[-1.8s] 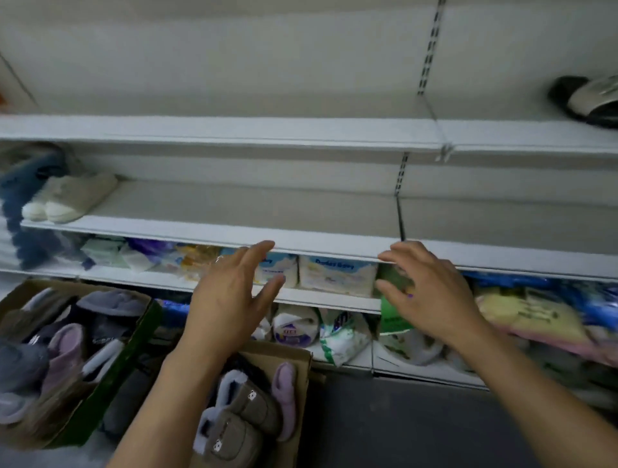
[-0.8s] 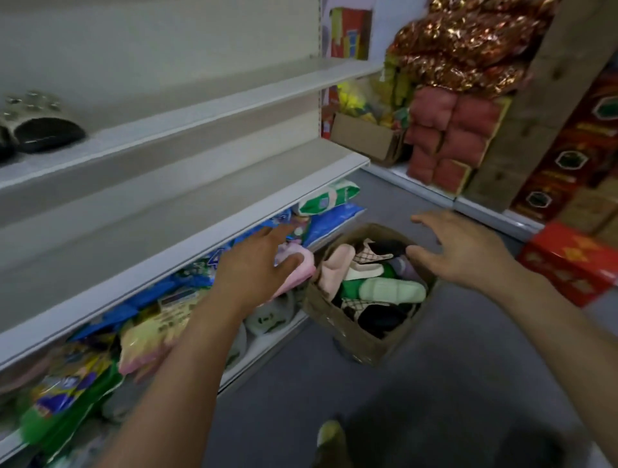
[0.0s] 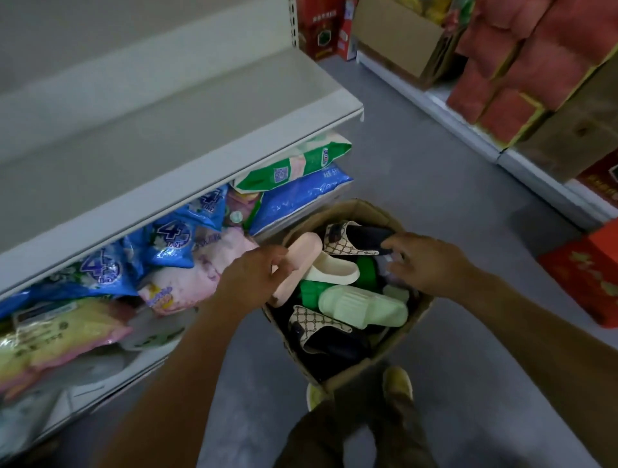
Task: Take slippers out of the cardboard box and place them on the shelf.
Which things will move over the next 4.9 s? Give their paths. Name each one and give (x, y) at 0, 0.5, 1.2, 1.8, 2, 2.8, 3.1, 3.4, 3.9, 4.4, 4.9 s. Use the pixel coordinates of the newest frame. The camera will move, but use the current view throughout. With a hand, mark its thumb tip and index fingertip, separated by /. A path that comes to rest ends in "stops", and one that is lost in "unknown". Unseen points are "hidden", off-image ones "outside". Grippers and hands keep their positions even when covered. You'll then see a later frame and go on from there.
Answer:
pale green ribbed slipper: (362, 307) (362, 307) (374, 297) (325, 265) (319, 271) (324, 266) (315, 261) (319, 255) (321, 247) (336, 234) (337, 246)
pale green ribbed slipper: hidden hidden (385, 270) (385, 270) (385, 270) (389, 281) (401, 247) (384, 225) (380, 211) (380, 206) (397, 205)
left hand: (288, 266)/(287, 253) (322, 293)/(315, 285) (322, 301)/(313, 297) (305, 291)/(300, 283) (307, 300)/(301, 294) (319, 298)/(314, 292) (315, 294)/(308, 288) (322, 284)/(315, 279) (330, 271)/(319, 274) (322, 261)/(348, 237) (331, 267)/(340, 233)
right hand: (386, 261)/(381, 242) (388, 277)/(384, 270) (398, 286)/(390, 284) (368, 235)/(361, 226) (395, 277)/(395, 280) (385, 298)/(388, 302) (388, 257)/(402, 255) (362, 221)/(372, 211) (370, 271)/(353, 233) (378, 265)/(356, 243) (389, 255)/(370, 235)

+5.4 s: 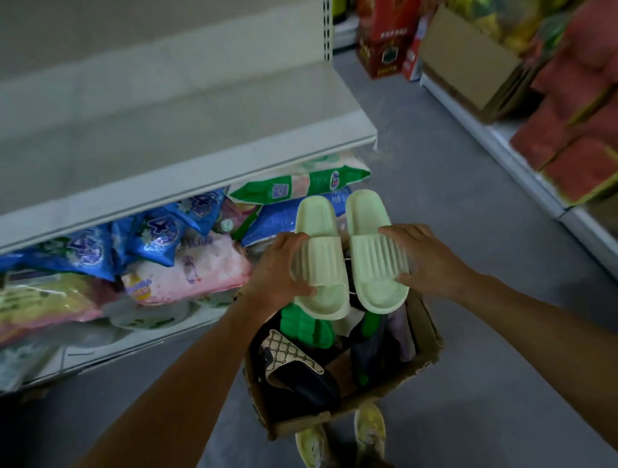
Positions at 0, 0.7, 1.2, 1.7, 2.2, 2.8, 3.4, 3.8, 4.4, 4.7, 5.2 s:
pale green ribbed slipper: (321, 258) (245, 151) outside outside outside outside outside outside stops
pale green ribbed slipper: (375, 252) (348, 98) outside outside outside outside outside outside stops
left hand: (317, 296)/(306, 237) (222, 200)/(205, 77) outside outside outside outside outside outside (273, 302)/(271, 294) (281, 331)/(279, 328) (293, 331)/(296, 332)
right hand: (398, 277)/(382, 228) (401, 137)/(339, 25) outside outside outside outside outside outside (349, 281)/(350, 285) (346, 311)/(349, 318) (342, 308)/(345, 305)

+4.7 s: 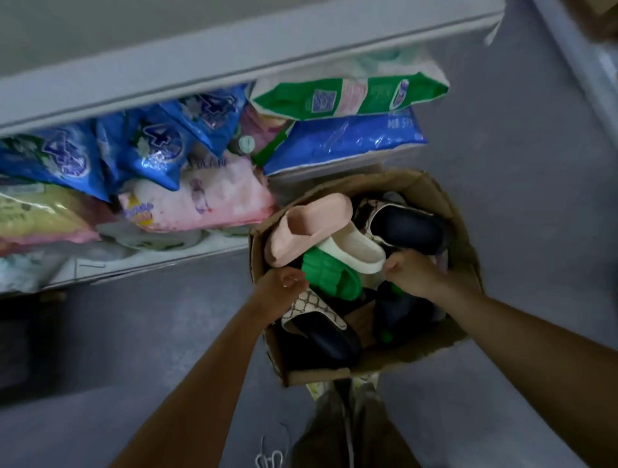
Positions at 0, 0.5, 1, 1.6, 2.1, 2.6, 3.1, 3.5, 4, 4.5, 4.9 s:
cream white slipper: (351, 247) (357, 249) (384, 287) (284, 236) (284, 235) (277, 238) (294, 243) (288, 213) (256, 143) hidden hidden
cream white slipper: hidden hidden hidden (366, 266) (352, 248) (385, 257) (350, 278) (349, 247) (418, 190) hidden hidden
left hand: (306, 284)/(304, 279) (319, 283)/(323, 285) (319, 268)/(318, 271) (277, 281)/(266, 267) (268, 278)/(268, 272) (273, 290)/(270, 281) (281, 294)/(280, 281) (278, 279)/(279, 266) (253, 249)/(204, 163) unknown
right hand: (386, 270)/(387, 278) (378, 263)/(380, 258) (445, 301)/(430, 279) (381, 273)/(379, 275) (350, 245)/(363, 254) (383, 242)/(383, 255) (351, 260)/(366, 268) (344, 226)/(320, 185) (326, 117)/(313, 79) unknown

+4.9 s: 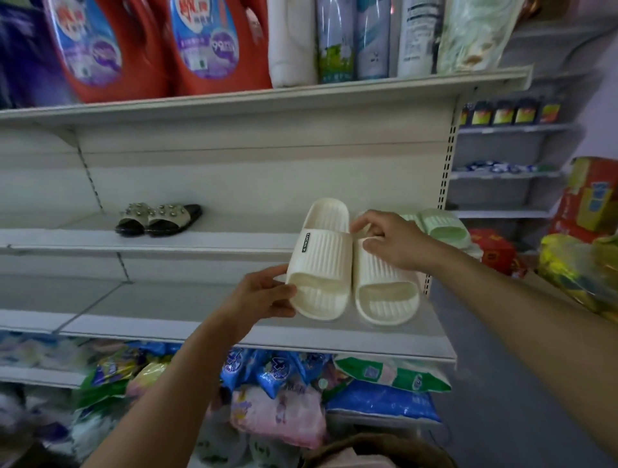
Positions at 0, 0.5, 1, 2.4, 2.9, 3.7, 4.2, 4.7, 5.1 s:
cream white slipper: (321, 259) (291, 235) (287, 234) (289, 223) hidden hidden hidden hidden hidden
cream white slipper: (384, 276) (341, 246) (330, 237) (335, 225) hidden hidden hidden hidden hidden
left hand: (295, 292)/(302, 270) (270, 251)/(276, 247) (285, 268)/(285, 248) (318, 392)/(322, 387) outside outside outside outside outside
right hand: (363, 241)/(352, 230) (326, 217)/(316, 213) (318, 269)/(324, 250) (366, 376)/(367, 377) outside outside outside outside outside

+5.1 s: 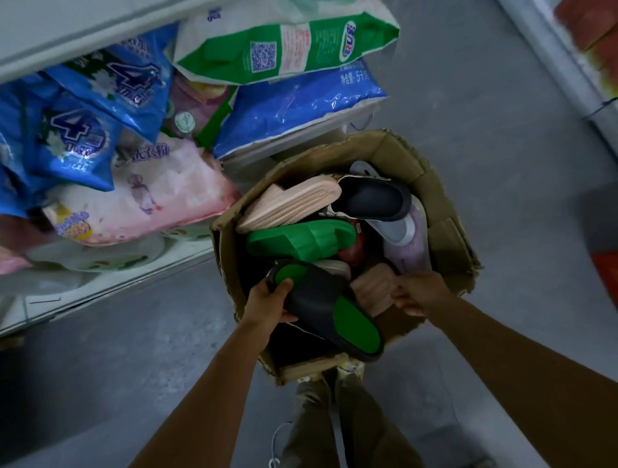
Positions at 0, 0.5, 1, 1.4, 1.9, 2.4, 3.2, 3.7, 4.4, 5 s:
black slipper with green insole: (325, 309) (324, 309) (339, 304) (342, 320) (338, 334) (336, 342) (345, 344) (334, 284) (327, 275) (322, 269)
black slipper with green insole: hidden hidden hidden hidden hidden hidden (370, 213) (370, 213) (365, 209) (367, 183)
black slipper with beige patterned strap: (365, 198) (365, 198) (362, 205) (375, 211) (409, 199) (367, 185) (280, 279) (212, 268) stops
light gray slipper: (390, 222) (390, 222) (382, 230) (388, 237) (420, 190) (389, 199) (292, 240) (291, 221) stops
left hand: (290, 279)/(283, 275) (280, 295)/(271, 293) (293, 306)/(285, 307) (295, 319)/(288, 316) (282, 328)/(281, 326) (279, 336)/(281, 333) (290, 336)/(293, 333) (285, 279)/(288, 273) (285, 278)/(283, 264) (281, 295)/(273, 278)
right hand: (398, 283)/(394, 288) (413, 226)/(420, 229) (378, 218)/(388, 216) (391, 220)/(403, 212) (432, 213)/(436, 208) (402, 200)/(400, 190) (344, 277)/(341, 271) (382, 220)/(375, 210) (377, 215)/(382, 214) (387, 203)/(388, 200)

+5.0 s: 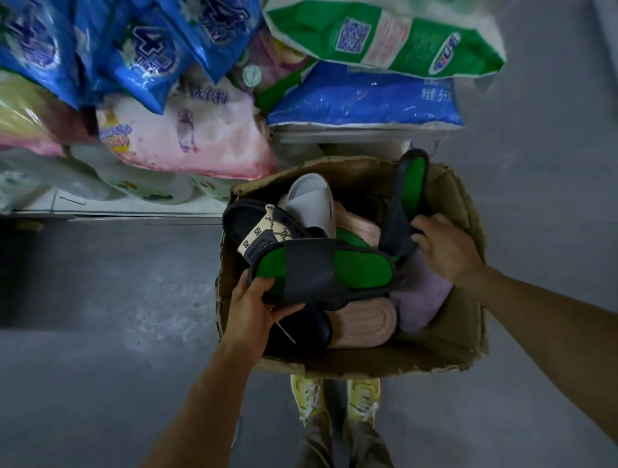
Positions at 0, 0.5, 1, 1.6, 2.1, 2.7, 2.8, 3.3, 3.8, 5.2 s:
black slipper with green insole: (323, 271) (265, 234) (271, 233) (273, 232) (270, 230) (268, 230) (268, 232) (262, 235) (10, 132) hidden
black slipper with green insole: (405, 205) (393, 202) (326, 255) (323, 243) (324, 245) (321, 238) (321, 239) (323, 245) hidden hidden
left hand: (272, 279)/(271, 260) (265, 280)/(253, 259) (250, 270)/(254, 262) (259, 266)/(244, 237) (257, 264)/(256, 246) (259, 269)/(233, 211) (258, 266)/(253, 203) (256, 271)/(254, 212) (20, 250)/outside unknown
right hand: (417, 234)/(420, 233) (394, 214)/(393, 208) (316, 236)/(320, 236) (328, 279)/(315, 223) (328, 278)/(347, 222) (329, 263)/(341, 197) (334, 261)/(330, 195) (338, 269)/(321, 206) (357, 186)/outside unknown

